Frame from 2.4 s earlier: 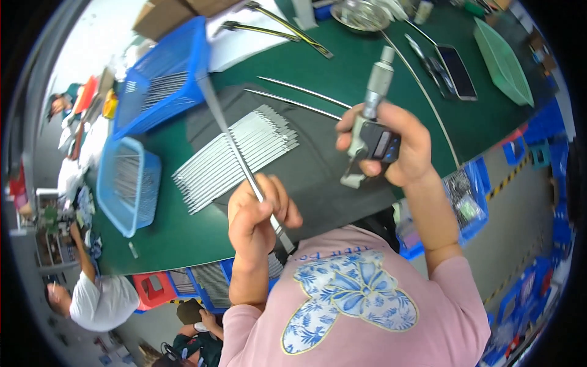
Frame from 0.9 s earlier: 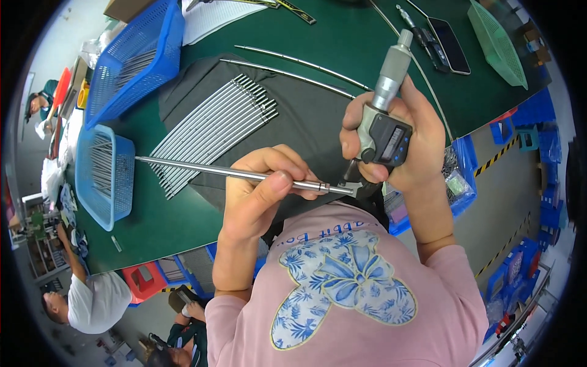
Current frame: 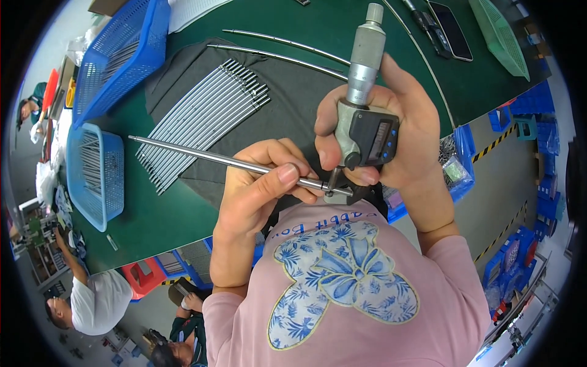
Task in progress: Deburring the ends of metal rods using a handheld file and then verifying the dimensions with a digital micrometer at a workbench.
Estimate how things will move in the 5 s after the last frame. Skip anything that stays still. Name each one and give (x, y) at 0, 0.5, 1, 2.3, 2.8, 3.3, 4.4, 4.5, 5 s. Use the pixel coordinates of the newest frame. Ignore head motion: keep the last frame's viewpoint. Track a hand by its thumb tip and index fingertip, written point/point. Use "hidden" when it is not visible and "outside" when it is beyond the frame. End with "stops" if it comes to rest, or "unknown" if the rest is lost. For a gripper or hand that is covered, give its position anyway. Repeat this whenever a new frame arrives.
digital micrometer: (361, 119) (351, 122) (360, 124) (358, 126) (352, 125) (356, 125) (438, 132) (433, 131) (436, 141)
left hand: (287, 169)/(299, 172) (282, 172)/(291, 176) (284, 171)/(294, 175) (283, 175)/(293, 178) (281, 176)/(290, 178) (286, 177)/(292, 180) (137, 41)/(138, 42) (134, 38)/(134, 41) (268, 63)/(271, 61)
right hand: (390, 51)/(321, 120) (381, 54)/(309, 127) (388, 57)/(317, 124) (387, 61)/(315, 130) (378, 62)/(313, 126) (385, 61)/(314, 128) (467, 113)/(429, 109) (465, 113)/(426, 109) (465, 123)/(424, 118)

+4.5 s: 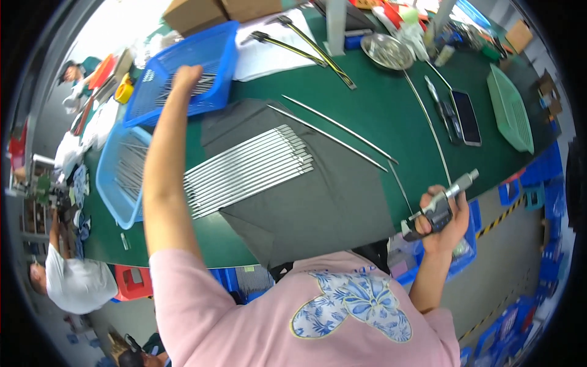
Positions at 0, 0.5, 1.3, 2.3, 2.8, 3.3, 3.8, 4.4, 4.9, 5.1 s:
digital micrometer: (438, 207) (439, 215) (403, 200) (413, 196) (410, 196) stops
steel rod with grooved end: (329, 136) (337, 135) (326, 170) (343, 187) (341, 188) (343, 188) (344, 190) stops
left hand: (207, 65)/(206, 67) (318, 132)/(320, 130) (273, 144)/(276, 140) (352, 214)/(349, 200) (351, 217)/(349, 201) stops
right hand: (467, 193)/(435, 189) (465, 201)/(432, 196) (382, 213)/(377, 194) (442, 165)/(396, 183) (435, 163)/(389, 185) (439, 164)/(387, 190) stops

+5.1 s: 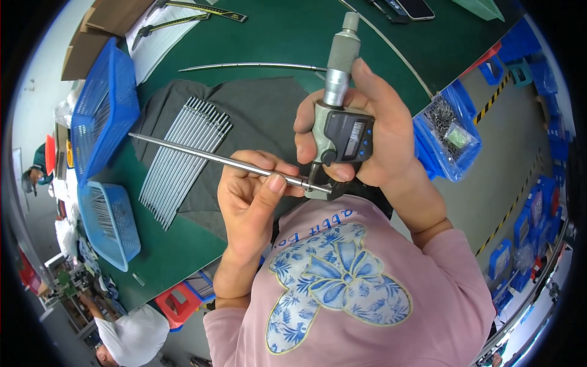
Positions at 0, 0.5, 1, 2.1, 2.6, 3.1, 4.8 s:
steel rod with grooved end: (229, 161) (228, 163) (230, 165) (232, 166) (222, 168) (213, 170) (211, 186)

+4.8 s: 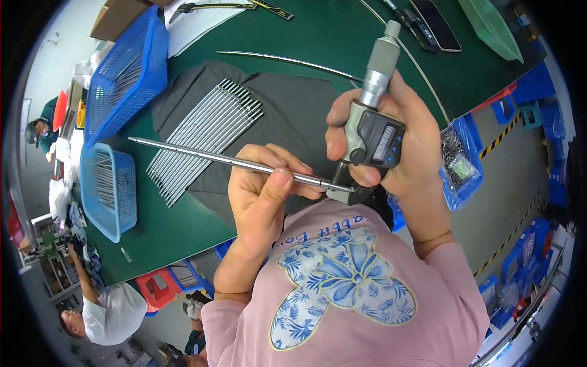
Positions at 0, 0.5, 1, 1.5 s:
digital micrometer: (371, 124) (363, 125) (362, 127) (356, 129)
right hand: (398, 67)/(335, 111) (385, 70)/(324, 119) (390, 68)/(324, 124) (382, 69)/(323, 130)

